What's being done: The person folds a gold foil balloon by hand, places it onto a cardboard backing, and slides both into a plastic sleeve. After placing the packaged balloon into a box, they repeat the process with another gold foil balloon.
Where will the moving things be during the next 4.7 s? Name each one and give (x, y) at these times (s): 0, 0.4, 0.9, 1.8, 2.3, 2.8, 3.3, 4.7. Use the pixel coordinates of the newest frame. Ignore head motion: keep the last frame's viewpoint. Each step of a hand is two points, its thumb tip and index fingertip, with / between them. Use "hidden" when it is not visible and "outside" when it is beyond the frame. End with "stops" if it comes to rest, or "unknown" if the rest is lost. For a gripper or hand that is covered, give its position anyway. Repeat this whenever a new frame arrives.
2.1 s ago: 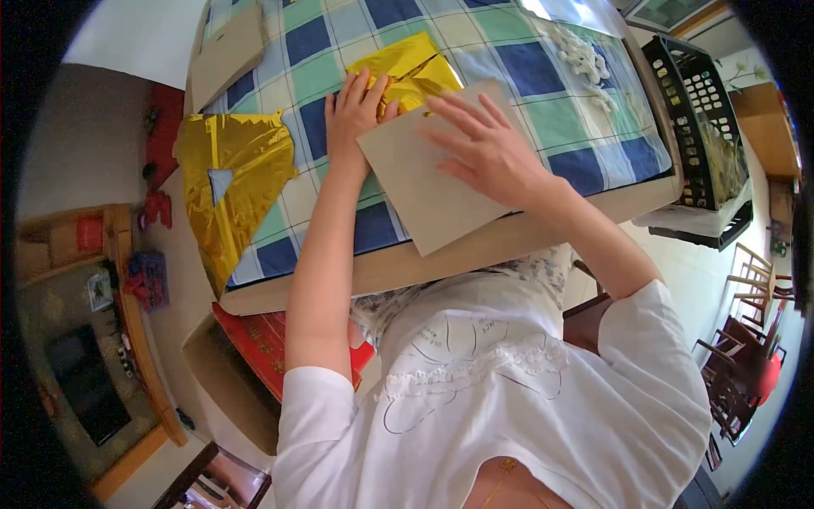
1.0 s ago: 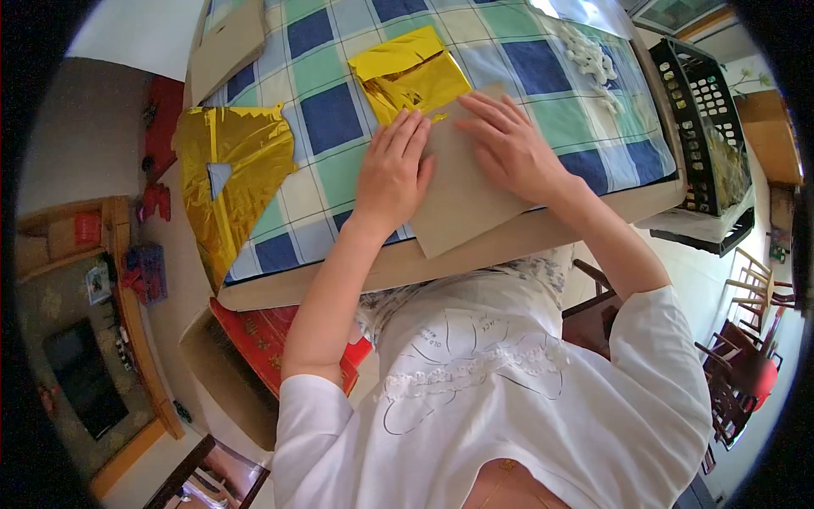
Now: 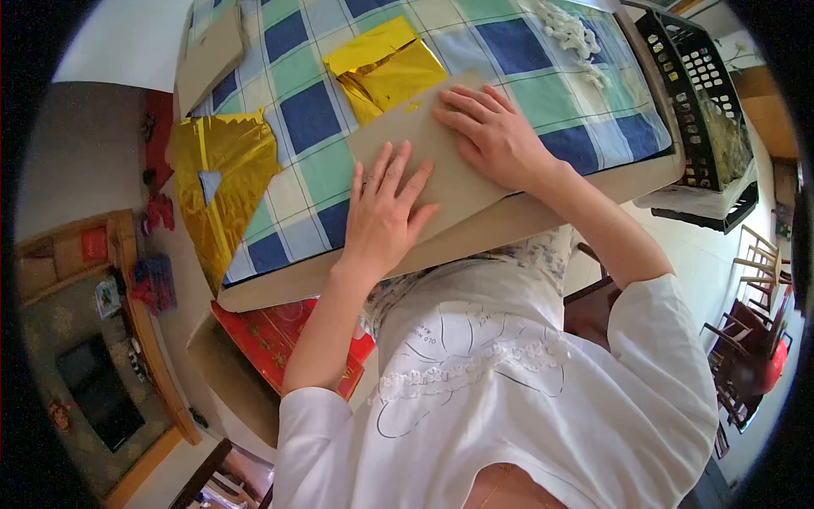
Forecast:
left hand: (429, 207)/(429, 162) (417, 207)/(419, 166) (414, 207)/(418, 166) (446, 190)/(437, 139) unknown
right hand: (461, 138)/(442, 113) (456, 141)/(437, 113) (456, 143)/(436, 112) (483, 129)/(462, 105) (432, 76)/(449, 68) (442, 72)/(454, 62) (398, 26)/(401, 21) (463, 95)/(457, 75)

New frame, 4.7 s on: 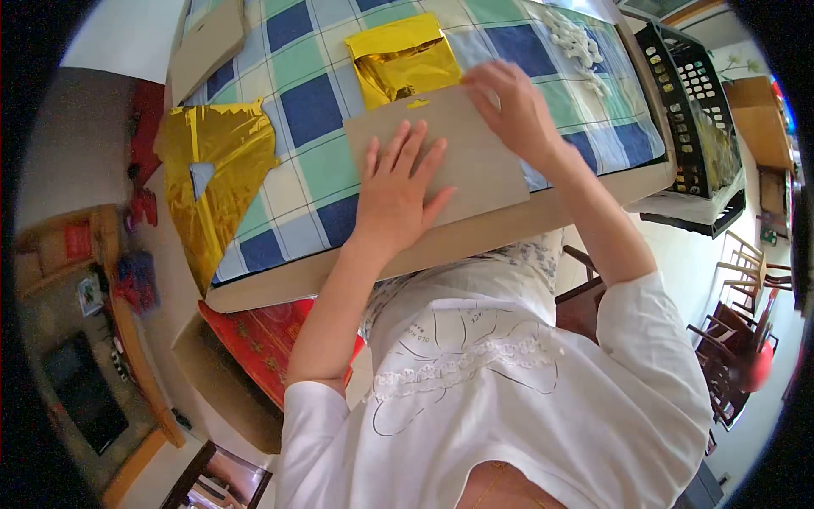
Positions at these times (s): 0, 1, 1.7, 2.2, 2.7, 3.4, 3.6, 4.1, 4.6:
folded gold foil balloon: (403, 60) (403, 60) (405, 58) (405, 59) (414, 53) (442, 132) (448, 136) (444, 137) (435, 141)
left hand: (445, 191)/(442, 142) (455, 220)/(448, 154) (368, 40)/(326, 35) (362, 22)/(350, 33) (360, 38)/(360, 35) (431, 103)/(430, 75) (440, 137)/(442, 97) (449, 150)/(453, 108) (398, 128)/(401, 89)
right hand: (473, 96)/(467, 76) (476, 135)/(465, 103) (466, 154)/(454, 124) (469, 155)/(456, 124) unknown

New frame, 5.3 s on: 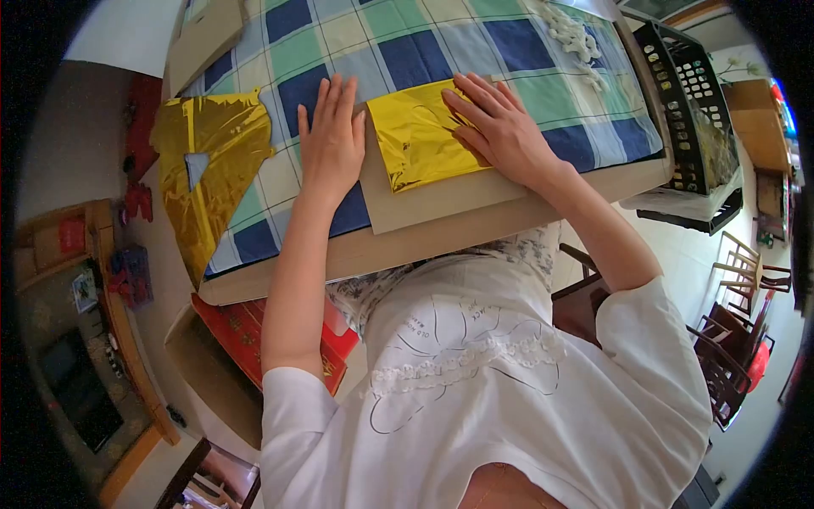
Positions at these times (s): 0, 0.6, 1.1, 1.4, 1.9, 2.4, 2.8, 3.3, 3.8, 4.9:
folded gold foil balloon: (427, 135) (418, 141) (419, 140) (414, 140) (425, 133) (440, 133) (440, 133) (443, 134) (445, 135) (438, 135)
cardboard backing card: (443, 199) (443, 199) (443, 199) (443, 199) (443, 199) (443, 199) (443, 199) (443, 199) (467, 200) (591, 61)
left hand: (359, 113)/(355, 81) (359, 114)/(350, 85) (362, 109)/(349, 79) (398, 168)/(386, 127) (424, 134)/(405, 87) (435, 143)/(407, 91) (431, 143)/(410, 91) unknown
right hand: (459, 131)/(449, 93) (406, 140)/(391, 103) (409, 144)/(392, 110) (418, 132)/(402, 97) (422, 127)/(410, 89) (486, 97)/(476, 65) (476, 206)/(456, 169) (513, 212)/(499, 178) (489, 132)/(479, 99) (687, 74)/(683, 67)

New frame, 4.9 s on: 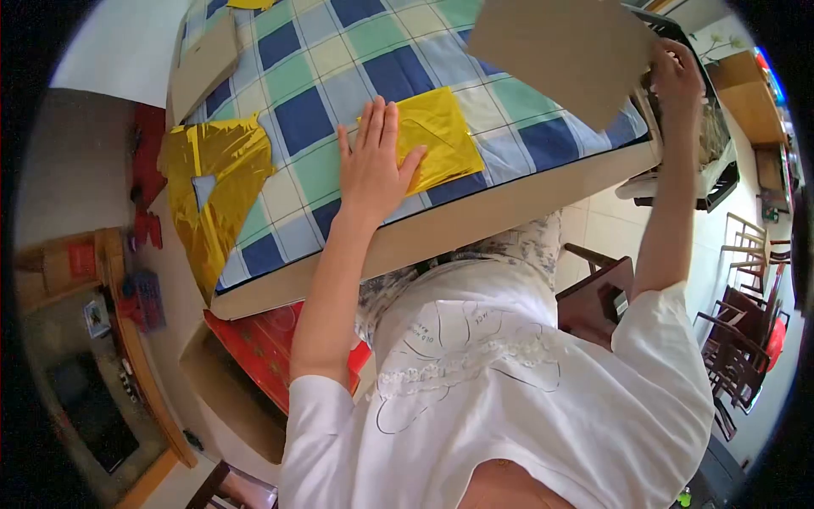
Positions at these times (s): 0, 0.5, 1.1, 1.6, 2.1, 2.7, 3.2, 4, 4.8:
folded gold foil balloon: (424, 143) (423, 144) (396, 127) (405, 123) (413, 116) (414, 117) hidden hidden hidden
cardboard backing card: (560, 53) (405, 87) (402, 173) (414, 169) (445, 156) stops
thin clear straw: hidden hidden hidden hidden hidden (572, 74) (461, 92) (442, 90) (443, 87)
left hand: (419, 149)/(392, 104) (417, 150)/(389, 104) (377, 126)/(358, 89) (410, 131)/(393, 91) stops
right hand: (657, 51)/(652, 45) (447, 53)/(448, 47) (408, 112)/(398, 84) (413, 105)/(401, 81) (583, 63)/(589, 59) (565, 74)/(571, 74) (473, 92)/(479, 88) (446, 82)/(446, 81) (452, 75)/(445, 68)

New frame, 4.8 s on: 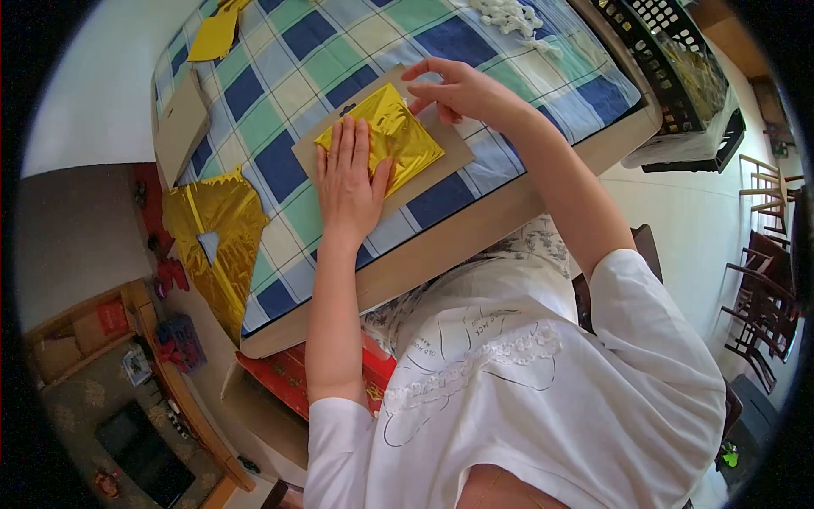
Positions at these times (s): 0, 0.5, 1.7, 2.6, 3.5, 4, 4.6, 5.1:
clear plastic sleeve: hidden hidden hidden hidden hidden outside (282, 65) (308, 71)
right hand: (412, 90)/(405, 82) (413, 84)/(408, 75) (446, 141)/(439, 155) (452, 143)/(437, 150) outside outside (342, 57)/(339, 50) (404, 121)/(422, 91)

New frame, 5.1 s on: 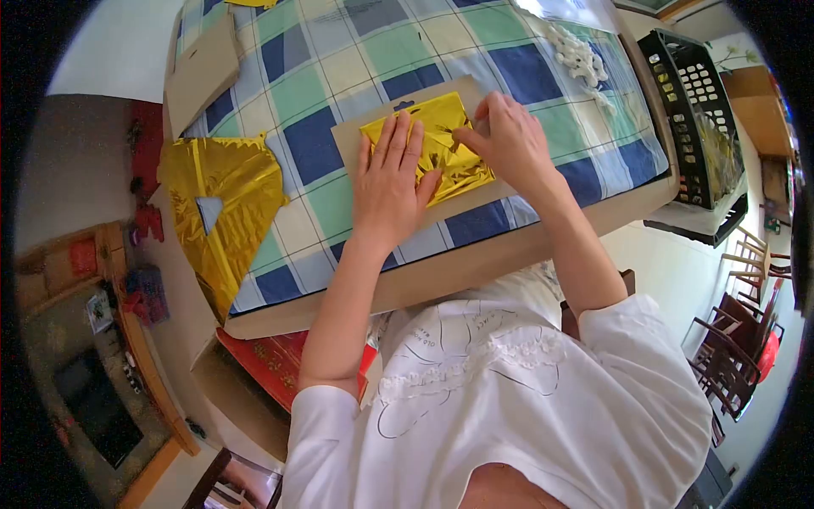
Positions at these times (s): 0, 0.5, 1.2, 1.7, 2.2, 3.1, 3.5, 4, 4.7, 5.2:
folded gold foil balloon: (432, 150) (431, 152) (432, 150) (431, 148) (454, 143) (473, 146) (451, 164) (442, 155) (425, 138) (425, 138)
cardboard backing card: (460, 202) (459, 205) (460, 203) (456, 204) (443, 156) (464, 156) (444, 174) (436, 166) (413, 153) (411, 152)
clear plastic sleeve: (375, 51) (375, 51) (375, 51) (375, 51) (364, 47) (392, 58) (387, 64) (395, 69) stops
left hand: (433, 173)/(417, 122) (438, 174)/(419, 122) (438, 173)/(417, 121) (436, 172)/(417, 121) (342, 85)/(333, 56) (397, 93)/(393, 93) (408, 104)/(405, 76) (408, 117)/(407, 94) (340, 170)/(336, 169) (346, 154)/(341, 158)
right hand: (461, 136)/(486, 110) (476, 155)/(499, 121) (471, 147)/(496, 125) (471, 142)/(493, 112) (499, 133)/(517, 108) (513, 138)/(531, 112) (487, 153)/(500, 120) (476, 147)/(492, 110) (464, 199)/(458, 194) (456, 200)/(447, 193)

